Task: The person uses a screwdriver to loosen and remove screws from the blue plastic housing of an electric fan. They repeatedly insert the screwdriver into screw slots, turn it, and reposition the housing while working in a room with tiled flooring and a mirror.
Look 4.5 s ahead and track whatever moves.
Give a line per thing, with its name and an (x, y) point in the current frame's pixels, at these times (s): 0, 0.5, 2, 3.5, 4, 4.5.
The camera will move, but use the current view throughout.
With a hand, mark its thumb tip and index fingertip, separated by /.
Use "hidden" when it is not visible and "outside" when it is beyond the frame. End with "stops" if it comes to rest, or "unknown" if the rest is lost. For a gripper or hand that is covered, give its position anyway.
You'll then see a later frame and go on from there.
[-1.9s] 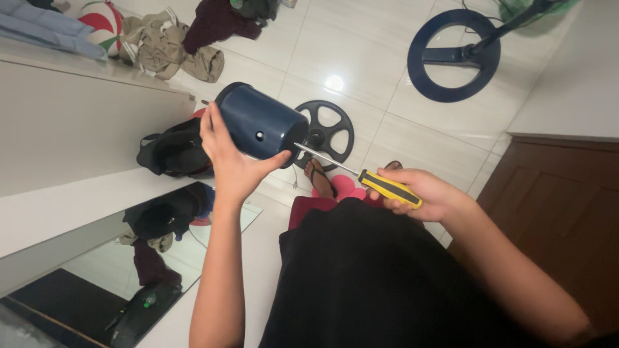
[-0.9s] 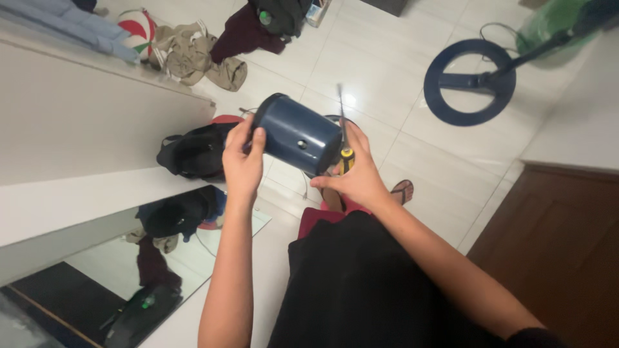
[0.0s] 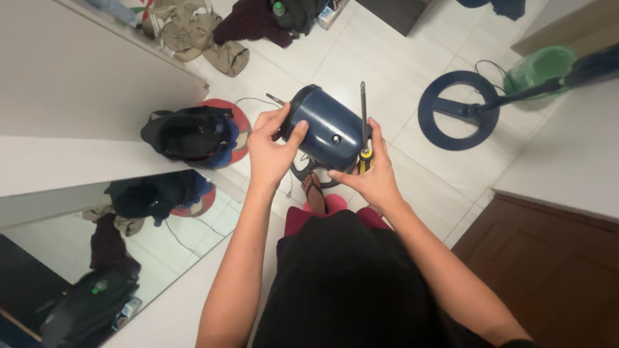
blue fan motor housing: (325, 128) (326, 126) (333, 162) (328, 154) stops
yellow and black screwdriver: (366, 149) (372, 140) (364, 111) (362, 105) (352, 116) (353, 115)
left hand: (305, 124)/(290, 105) (352, 167)/(294, 98) (317, 156)/(300, 132) (333, 174)/(298, 121) (342, 151)/(311, 112) (337, 147)/(308, 115)
right hand: (329, 174)/(369, 116) (353, 173)/(366, 116) (345, 131)/(332, 121) (342, 119)/(329, 110) (339, 142)/(324, 113) (337, 140)/(323, 114)

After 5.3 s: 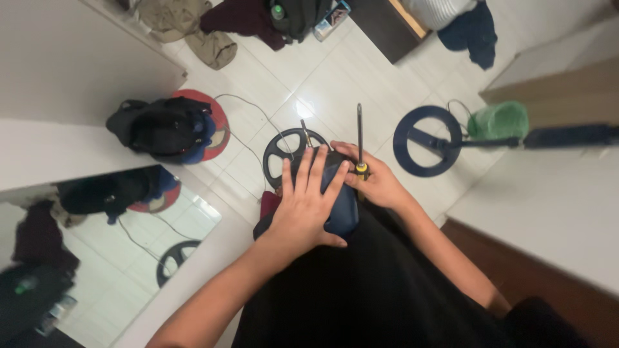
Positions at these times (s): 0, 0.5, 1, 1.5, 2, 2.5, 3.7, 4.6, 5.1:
blue fan motor housing: (331, 193) (359, 179) (355, 166) (342, 162) stops
yellow and black screwdriver: (361, 164) (429, 200) (402, 260) (391, 242) (392, 242) (383, 229) (387, 245) (384, 234) (387, 234)
left hand: (344, 246)/(345, 161) (358, 227)/(365, 148) (357, 194)/(340, 121) (345, 192)/(324, 118) (344, 194)/(326, 118) (340, 195)/(330, 121) (346, 198)/(337, 127) stops
right hand: (342, 176)/(336, 148) (407, 212)/(423, 195) (403, 281)/(405, 255) (393, 259)/(392, 236) (394, 257)/(393, 235) (391, 246)/(381, 228) (397, 240)/(380, 249) (397, 232)/(384, 240) (401, 246)/(392, 237)

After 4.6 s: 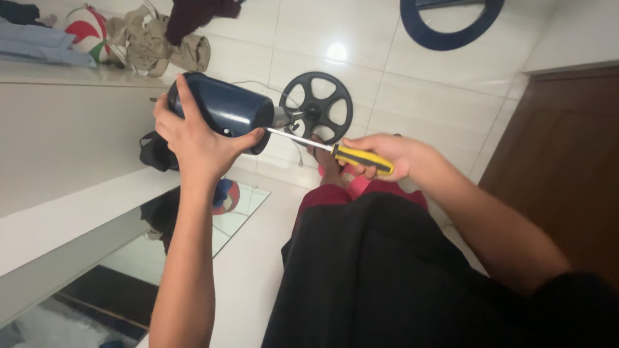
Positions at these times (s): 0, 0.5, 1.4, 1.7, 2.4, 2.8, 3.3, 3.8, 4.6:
right hand: (346, 140)/(339, 156) (352, 152)/(345, 147) (352, 140)/(344, 155) (351, 137)/(341, 149) (346, 154)/(338, 152) (346, 153)/(342, 134) (347, 149)/(346, 153) (347, 141)/(341, 135) (342, 151)/(344, 144)

